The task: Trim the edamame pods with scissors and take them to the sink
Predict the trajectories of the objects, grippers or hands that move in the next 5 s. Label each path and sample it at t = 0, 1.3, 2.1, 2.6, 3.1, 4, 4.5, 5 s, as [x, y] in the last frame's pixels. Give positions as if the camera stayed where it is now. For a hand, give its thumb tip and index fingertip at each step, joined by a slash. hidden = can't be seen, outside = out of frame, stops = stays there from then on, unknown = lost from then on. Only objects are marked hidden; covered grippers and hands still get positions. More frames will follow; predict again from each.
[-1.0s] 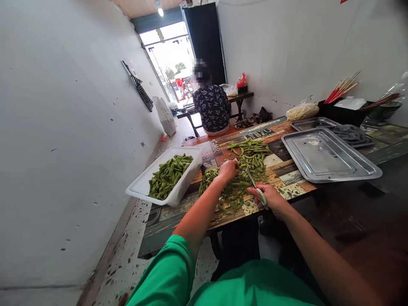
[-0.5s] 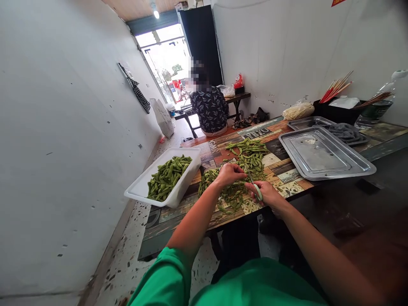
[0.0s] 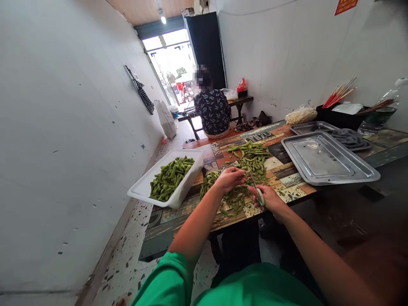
scissors with pale green handles: [258, 190] [259, 187] [265, 187] [260, 191] [273, 186] [273, 186] [271, 186] [268, 189]
green edamame pod: hidden hidden [228, 173] [241, 172] hidden hidden hidden hidden
left hand: [249, 171]/[240, 173] [182, 161]/[178, 154] [228, 177]/[232, 176] [239, 172]/[241, 173] [258, 177]/[260, 167] [243, 168]/[243, 167] [248, 173]/[248, 173] [255, 175]/[251, 179]
right hand: [245, 188]/[252, 194] [250, 183]/[251, 191] [257, 183]/[255, 190] [249, 190]/[253, 196] [264, 180]/[264, 187] [263, 183]/[265, 189] [260, 182]/[264, 189] [256, 185]/[264, 194]

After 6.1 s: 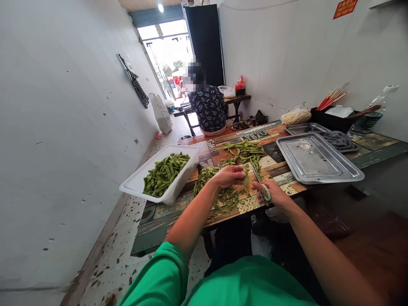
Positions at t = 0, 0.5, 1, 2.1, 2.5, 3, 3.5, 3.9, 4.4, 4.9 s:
scissors with pale green handles: [261, 185] [258, 187] [256, 187] [262, 183] [261, 184] [259, 185] [254, 185] [253, 187] [250, 187] [256, 184]
green edamame pod: [246, 178] [248, 171] [239, 171] hidden hidden hidden hidden hidden hidden hidden
green edamame pod: hidden hidden hidden hidden hidden [237, 167] [243, 173] [241, 170] [240, 172] hidden
left hand: [249, 174]/[247, 172] [247, 172]/[239, 172] [239, 172]/[236, 173] [233, 160]/[233, 158] [236, 165]/[235, 159] [233, 170]/[236, 169] [243, 176]/[241, 177] [241, 167]/[233, 168] [244, 169]/[235, 172] [193, 154]/[190, 146]
right hand: [250, 184]/[255, 190] [248, 183]/[251, 190] [245, 184]/[249, 191] [252, 179]/[254, 188] [251, 180]/[252, 188] [249, 181]/[252, 189] [243, 181]/[248, 190] [242, 182]/[247, 191] [238, 182]/[244, 191] [246, 180]/[249, 187]

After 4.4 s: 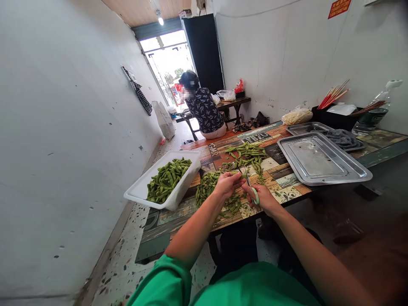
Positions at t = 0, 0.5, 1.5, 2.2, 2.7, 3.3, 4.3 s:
green edamame pod: hidden hidden hidden hidden hidden [238, 163] [243, 173]
left hand: [246, 173]/[236, 176] [193, 159]/[190, 151] [242, 178]/[243, 177] [248, 175]/[240, 174] [242, 171]/[239, 170] [239, 167]/[236, 169] [246, 172]/[238, 173]
right hand: [239, 186]/[246, 195] [248, 183]/[251, 191] [241, 185]/[249, 194] [243, 186]/[250, 194] [243, 190]/[249, 199] [250, 184]/[252, 194] [241, 186]/[246, 195]

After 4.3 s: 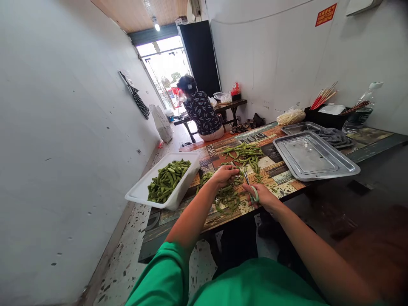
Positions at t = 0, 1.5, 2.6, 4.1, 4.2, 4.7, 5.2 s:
scissors with pale green handles: [251, 189] [262, 183] [251, 186] [262, 183] [262, 183] [257, 186] [253, 185]
green edamame pod: hidden [242, 159] [242, 176] hidden hidden hidden hidden
green edamame pod: hidden hidden hidden [247, 176] [246, 174] [242, 168] [245, 174]
left hand: [243, 170]/[236, 171] [240, 160]/[242, 160] [243, 176]/[239, 178] [244, 174]/[242, 173] [245, 175]/[242, 175] [244, 169]/[240, 172] [247, 175]/[241, 177]
right hand: [239, 184]/[245, 192] [256, 177]/[253, 186] [239, 182]/[246, 191] [256, 177]/[254, 185] [255, 178]/[254, 187] [245, 181]/[249, 190] [242, 180]/[246, 188]

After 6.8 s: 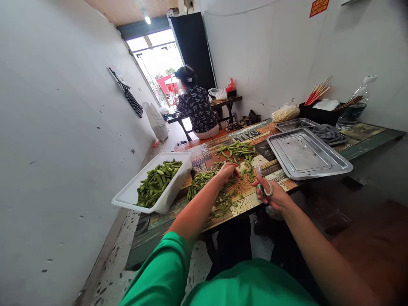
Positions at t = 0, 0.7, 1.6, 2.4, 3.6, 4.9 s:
scissors with pale green handles: [263, 182] [256, 187] [247, 188] [245, 188] [255, 183] [239, 185]
green edamame pod: hidden [245, 173] [235, 172] [200, 158] hidden hidden
green edamame pod: hidden hidden hidden hidden [245, 170] [229, 171]
right hand: [255, 174]/[255, 185] [244, 183]/[249, 192] [236, 182]/[240, 192] [234, 184]/[238, 193] [243, 181]/[250, 188] [228, 181]/[234, 191]

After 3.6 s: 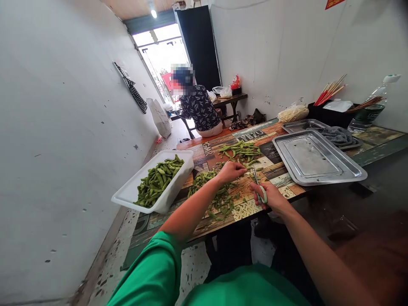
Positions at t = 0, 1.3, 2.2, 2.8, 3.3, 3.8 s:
scissors with pale green handles: [259, 187] [242, 189] [265, 183] [247, 190] [243, 189] [241, 190]
green edamame pod: [249, 173] [232, 173] hidden hidden hidden hidden
green edamame pod: hidden hidden [248, 162] [240, 176] [235, 172] [234, 174]
left hand: [247, 171]/[246, 175] [237, 171]/[232, 175] [247, 165]/[249, 166] [243, 178]/[240, 180] [238, 172]/[230, 171] [238, 172]/[229, 174]
right hand: [246, 184]/[254, 192] [231, 184]/[237, 195] [258, 177]/[257, 186] [234, 185]/[242, 195] [232, 184]/[236, 194] [230, 185]/[236, 195]

